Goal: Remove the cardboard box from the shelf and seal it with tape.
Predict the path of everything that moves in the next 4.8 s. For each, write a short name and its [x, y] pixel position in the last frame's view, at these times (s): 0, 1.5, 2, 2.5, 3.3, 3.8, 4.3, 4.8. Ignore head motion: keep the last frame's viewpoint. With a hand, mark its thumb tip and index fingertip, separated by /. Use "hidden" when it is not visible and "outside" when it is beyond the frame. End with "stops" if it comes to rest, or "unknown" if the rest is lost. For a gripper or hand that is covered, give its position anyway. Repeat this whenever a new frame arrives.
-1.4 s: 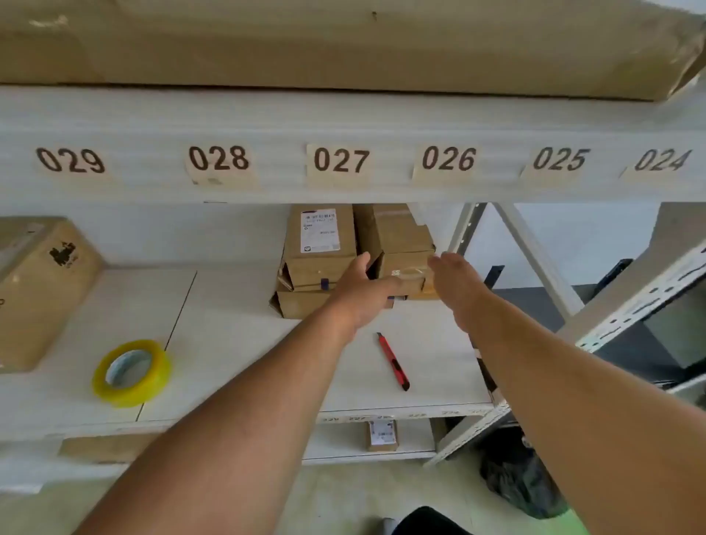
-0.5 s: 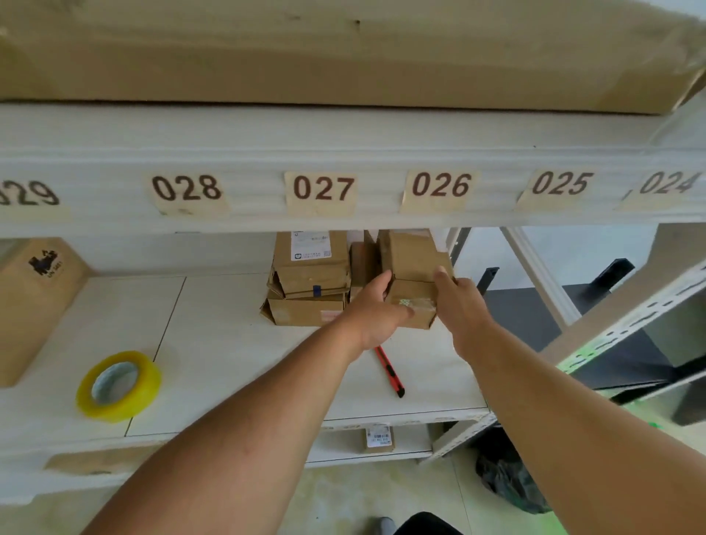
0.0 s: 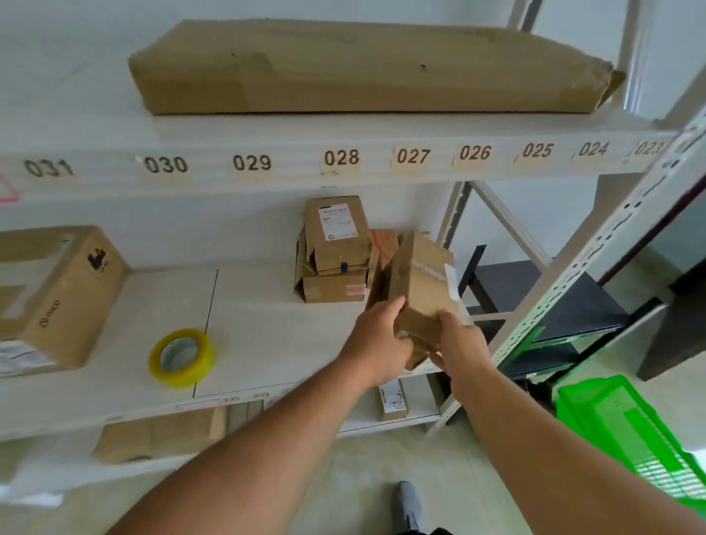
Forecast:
small brown cardboard box with white print: [420, 291] [300, 327] [300, 328] [300, 328] [301, 328] [302, 329] [306, 325] [305, 323]
left hand: [409, 334]/[403, 291] [285, 346]/[273, 336] [287, 349]/[271, 333] [281, 352]/[267, 335] [289, 353]/[271, 336] [294, 344]/[270, 310] [293, 332]/[278, 308] [284, 332]/[270, 311]
right hand: [442, 313]/[439, 327] [327, 348]/[328, 332] [324, 351]/[329, 329] [335, 353]/[318, 341] [331, 349]/[334, 331] [325, 328]/[330, 310] [326, 318]/[326, 305] [326, 313]/[337, 289]

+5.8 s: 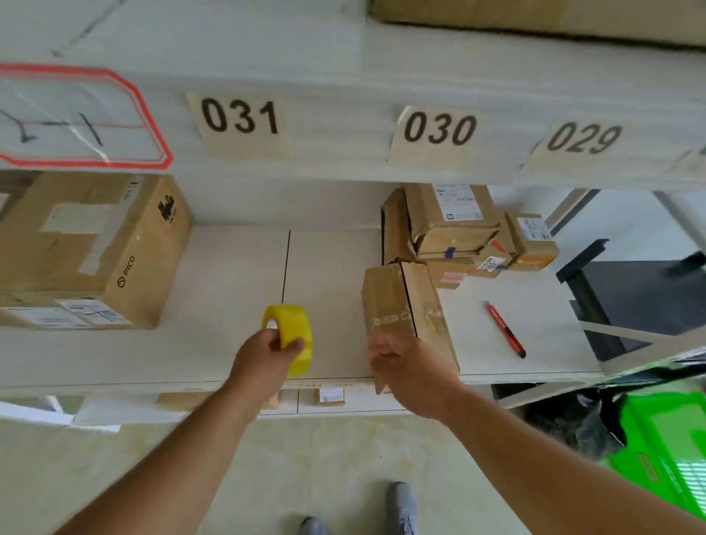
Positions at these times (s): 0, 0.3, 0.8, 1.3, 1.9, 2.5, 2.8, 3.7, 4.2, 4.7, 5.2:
small brown cardboard box with white print: [408, 318] [408, 318] [413, 325] [394, 320] [353, 337] [350, 345] stops
yellow roll of packing tape: [287, 340] [342, 352] [509, 321] [449, 337] [427, 332] [434, 348] [441, 354] [455, 366] [441, 354] [434, 384] [439, 454]
left hand: [300, 339]/[293, 352] [337, 334]/[350, 348] [391, 344]/[377, 333] [385, 343]/[375, 328] [344, 338]/[327, 311] [432, 315]/[432, 270] [417, 308]/[412, 290] [412, 307]/[418, 324] [414, 309]/[416, 317] [357, 265]/[362, 269] [334, 250]/[336, 252]
right hand: [374, 358]/[362, 351] [339, 375]/[346, 339] [503, 328]/[503, 312] [446, 340]/[441, 332] [427, 342]/[418, 323] [427, 357]/[417, 321] [445, 372]/[436, 327] [458, 373]/[441, 348] [444, 366]/[430, 341] [421, 348]/[412, 334] [414, 382]/[424, 400]

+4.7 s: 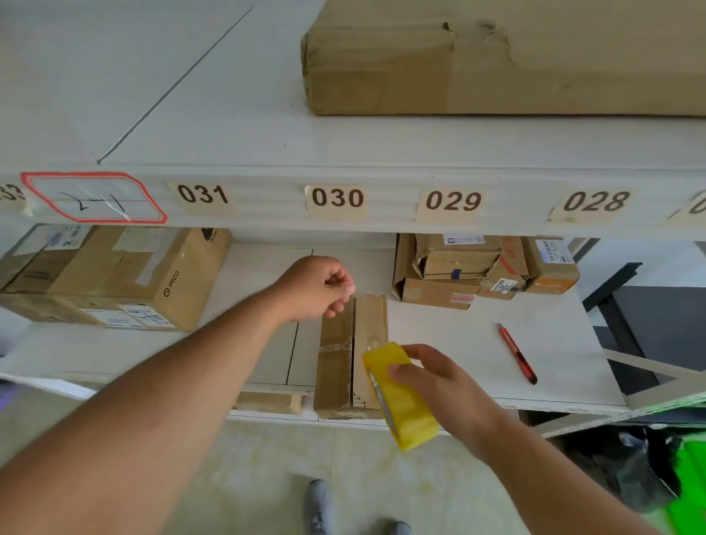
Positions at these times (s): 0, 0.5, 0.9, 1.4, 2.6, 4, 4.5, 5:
small brown cardboard box with white print: [351, 353] [351, 353] [351, 353] [351, 353] [351, 353] [362, 357] [355, 345] [366, 334]
yellow roll of packing tape: [399, 396] [404, 462] [362, 473] [352, 485] [351, 458] [361, 473] [361, 470] [356, 476]
left hand: [347, 286]/[351, 290] [334, 272]/[336, 273] [347, 280]/[349, 281] [345, 270]/[348, 272] [353, 278]/[356, 287] [367, 316]/[369, 287] [349, 384]/[362, 355] [348, 379]/[365, 350]
right hand: [387, 363]/[388, 350] [388, 394]/[400, 412] [351, 422]/[371, 411] [361, 421]/[353, 426] [365, 407]/[354, 427] [366, 404]/[361, 421] [365, 402]/[367, 412] [358, 409]/[361, 420]

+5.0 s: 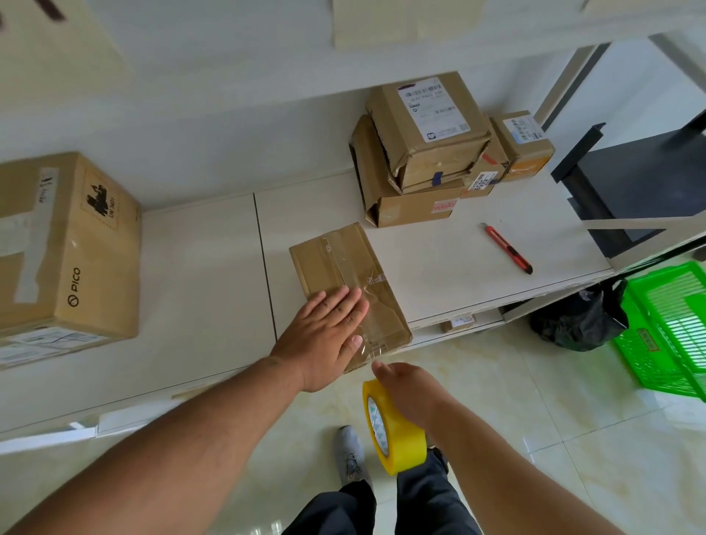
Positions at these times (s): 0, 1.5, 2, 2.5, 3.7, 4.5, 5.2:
yellow roll of packing tape: [394, 426] [394, 383] [400, 381] [391, 374] [390, 383] stops
red utility knife: [507, 248] [507, 248] [507, 248] [507, 248] [489, 261] [401, 318] [411, 342]
left hand: [357, 333]/[363, 295] [357, 338]/[368, 293] [394, 349]/[382, 339] [382, 345]/[379, 333] [385, 346]/[380, 340] [388, 338]/[388, 345] [387, 339]/[381, 341]
right hand: [376, 360]/[378, 367] [391, 366]/[385, 368] [393, 367]/[391, 372] [383, 353]/[379, 361] [504, 274]/[507, 276] [402, 323]/[390, 316] [440, 364]/[413, 343]

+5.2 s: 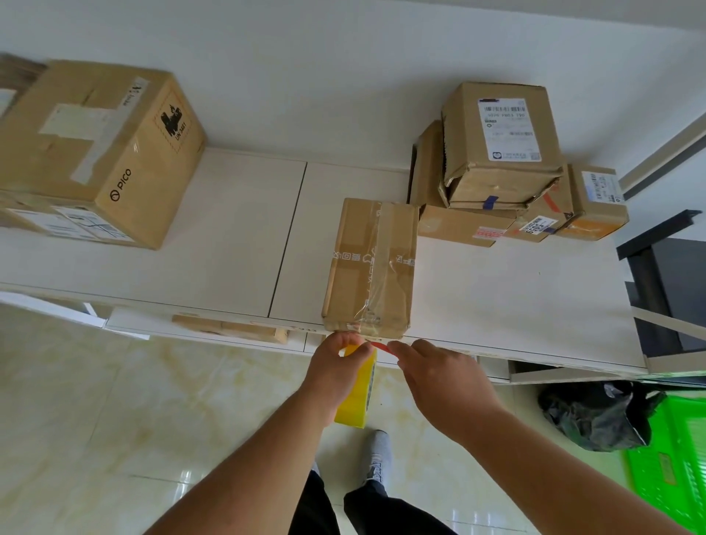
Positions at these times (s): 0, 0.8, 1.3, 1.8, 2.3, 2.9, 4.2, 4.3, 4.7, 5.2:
yellow roll of packing tape: [355, 387] [353, 386] [353, 383] [352, 386] [320, 412] [359, 361] outside outside outside outside
red utility knife: [392, 351] [404, 352] [486, 307] [506, 306] stops
left hand: [369, 339]/[363, 339] [369, 341]/[366, 347] [366, 333]/[366, 337] [363, 334]/[366, 335] [333, 359]/[336, 359] [344, 314]/[346, 305] [233, 299]/[232, 303] [263, 376]/[272, 372] [336, 445]/[333, 352] [279, 386]/[317, 407]
right hand: [410, 384]/[391, 353] [424, 361]/[401, 338] [503, 318]/[490, 301] [347, 330]/[359, 277] [342, 333]/[362, 282] [352, 348]/[370, 346] [371, 436]/[336, 416] [380, 434]/[349, 417] [366, 438]/[342, 408] [322, 484]/[311, 437]

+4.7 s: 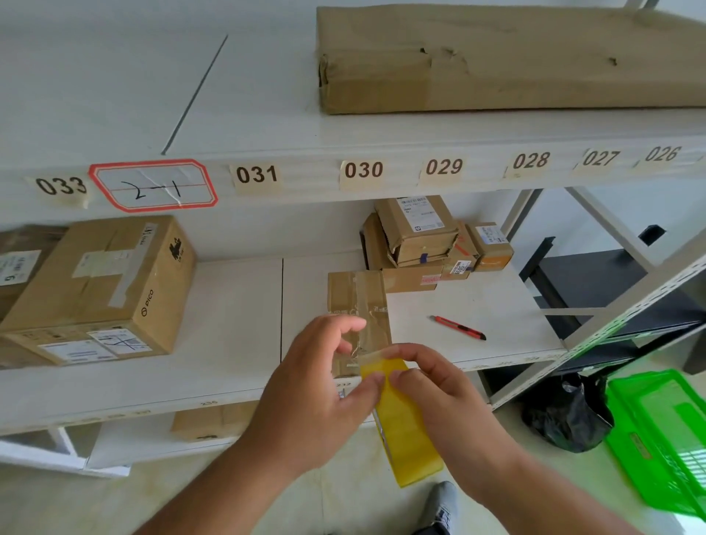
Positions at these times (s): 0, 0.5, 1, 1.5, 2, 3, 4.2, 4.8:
yellow roll of packing tape: [404, 420] [395, 445] [391, 453] [389, 456] [391, 452] [370, 443] [283, 362] [239, 338]
left hand: [380, 373]/[369, 324] [341, 362]/[364, 364] [371, 385]/[371, 358] [363, 379]/[368, 358] [370, 381]/[366, 354] [363, 378]/[368, 388] [269, 320]/[280, 366] [267, 336]/[260, 350]
right hand: [392, 376]/[377, 357] [379, 392]/[367, 374] [379, 405]/[356, 377] [381, 414]/[358, 381] [386, 410]/[364, 373] [370, 431]/[372, 372] [302, 421]/[321, 353] [397, 350]/[402, 337]

